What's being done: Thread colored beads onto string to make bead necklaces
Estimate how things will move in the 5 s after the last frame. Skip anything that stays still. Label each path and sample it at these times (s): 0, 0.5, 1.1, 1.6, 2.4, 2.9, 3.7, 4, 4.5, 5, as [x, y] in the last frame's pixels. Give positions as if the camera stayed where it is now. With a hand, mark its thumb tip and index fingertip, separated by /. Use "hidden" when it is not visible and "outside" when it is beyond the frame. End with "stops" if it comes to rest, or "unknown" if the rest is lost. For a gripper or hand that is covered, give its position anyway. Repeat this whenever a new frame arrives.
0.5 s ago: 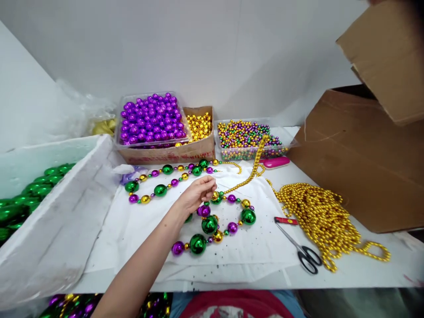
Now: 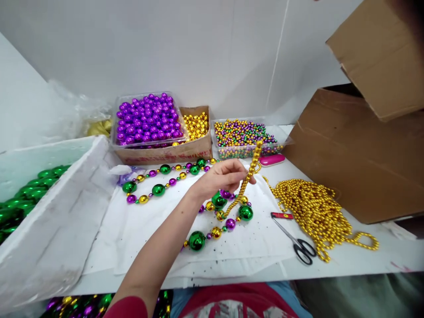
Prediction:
purple, green and gold bead necklace: [219, 215] [217, 223] [220, 217] [222, 218] [226, 212] [226, 213] [224, 212] [223, 211] stops
black-handled scissors: [296, 243] [296, 243] [296, 243] [296, 243] [299, 234] [304, 241] [276, 226] [277, 216] [277, 210] [274, 203]
left hand: [244, 175]/[239, 178] [236, 191]/[234, 197] [220, 180]/[217, 185] [237, 188]/[233, 193] [250, 205]/[244, 207] [243, 203]/[236, 205] [240, 203]/[235, 206] [237, 205]/[233, 207] [240, 207]/[237, 211] [239, 209]/[235, 214]

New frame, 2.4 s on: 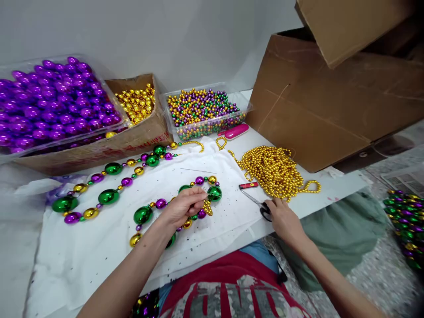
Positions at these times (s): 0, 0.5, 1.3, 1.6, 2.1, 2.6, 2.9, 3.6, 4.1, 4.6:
purple, green and gold bead necklace: [182, 212] [182, 213] [181, 212] [179, 211] [178, 211] [176, 211] [176, 211] [180, 214] [169, 217] [170, 215]
black-handled scissors: [261, 206] [264, 213] [232, 217] [233, 205] [229, 206] [224, 200] [237, 195] [253, 209] [253, 213] [253, 213]
left hand: [208, 196]/[204, 198] [201, 195]/[195, 198] [198, 197]/[194, 200] [195, 199]/[192, 202] [197, 201]/[196, 205] [197, 204]/[194, 210] [191, 205]/[188, 210] [163, 194]/[161, 197] [165, 188]/[164, 193] [170, 191]/[170, 196]
right hand: [274, 209]/[266, 206] [272, 223]/[263, 211] [243, 216]/[227, 214] [237, 211]/[229, 204] [237, 210]/[225, 205] [233, 204]/[221, 201] [238, 203]/[234, 195] [256, 204]/[249, 198] [248, 161]/[246, 164] unknown

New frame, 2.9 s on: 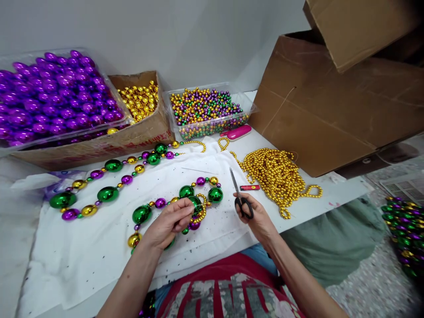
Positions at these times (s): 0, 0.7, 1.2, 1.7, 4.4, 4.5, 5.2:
purple, green and gold bead necklace: [178, 212] [182, 215] [171, 218] [172, 216] [141, 252] [140, 247] [168, 219]
black-handled scissors: [240, 198] [254, 212] [253, 216] stops
left hand: [193, 207]/[190, 211] [165, 194]/[163, 198] [167, 188]/[166, 194] [172, 191]/[172, 197] [73, 128]/[78, 131] [127, 148]/[128, 154] [190, 188]/[187, 194]
right hand: [241, 206]/[236, 197] [257, 207]/[250, 201] [251, 163]/[248, 166] unknown

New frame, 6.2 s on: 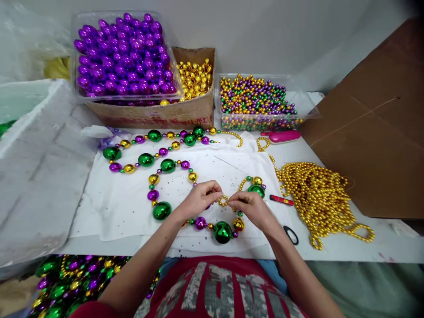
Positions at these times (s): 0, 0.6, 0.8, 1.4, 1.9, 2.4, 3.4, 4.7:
left hand: [223, 194]/[221, 198] [231, 199]/[232, 195] [228, 194]/[228, 198] [222, 187]/[224, 188] [230, 204]/[233, 198] [228, 201]/[225, 208] [219, 196]/[215, 205] [191, 198]/[194, 204]
right hand: [229, 203]/[229, 206] [235, 194]/[237, 200] [232, 196]/[234, 201] [228, 204]/[228, 209] [233, 200]/[233, 203] [230, 203]/[232, 206] [219, 199]/[214, 195] [237, 203]/[239, 209]

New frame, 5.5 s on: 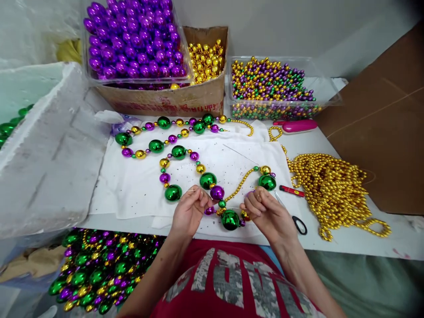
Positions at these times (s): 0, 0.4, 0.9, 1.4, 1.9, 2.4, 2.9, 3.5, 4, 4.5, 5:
purple, green and gold bead necklace: [212, 190] [215, 188] [215, 191] [218, 175] [212, 183] [215, 188] [215, 188] [224, 193] [221, 187] [218, 191] [225, 193]
left hand: [203, 190]/[202, 201] [203, 190]/[200, 200] [210, 163]/[206, 173] unknown
right hand: [259, 192]/[264, 203] [245, 193]/[251, 203] [234, 191]/[235, 198] [211, 56]/[214, 86] [223, 146]/[225, 152] [229, 171]/[228, 177] [232, 182]/[232, 188] [240, 189]/[238, 190] [240, 184]/[239, 187] [236, 220]/[235, 227] [239, 228]/[238, 232]

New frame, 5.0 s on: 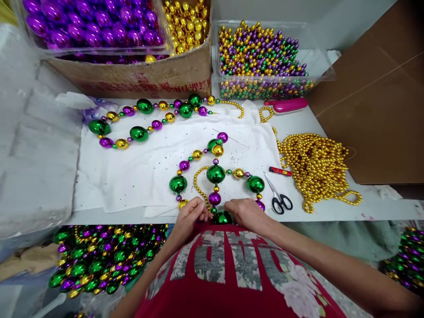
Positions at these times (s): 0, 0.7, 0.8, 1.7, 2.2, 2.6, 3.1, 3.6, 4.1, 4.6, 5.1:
purple, green and gold bead necklace: [215, 178] [216, 173] [216, 174] [219, 175] [221, 178] [224, 181] [225, 176] [225, 178] [233, 181] [224, 172] [204, 164]
left hand: [205, 202]/[203, 214] [206, 170]/[203, 176] [207, 170]/[205, 175] [208, 161]/[206, 167] [212, 169]/[209, 178] [217, 172]/[213, 181] [218, 172]/[215, 183] [247, 203]/[239, 215] [261, 170]/[247, 175] [239, 86]/[219, 85] unknown
right hand: [230, 210]/[229, 214] [236, 188]/[232, 193] [235, 186]/[232, 192] [246, 160]/[250, 167] [246, 169]/[251, 177] [252, 172]/[257, 182] [247, 172]/[252, 180] [249, 173]/[255, 182] [274, 126]/[283, 141] [282, 61]/[283, 80] unknown

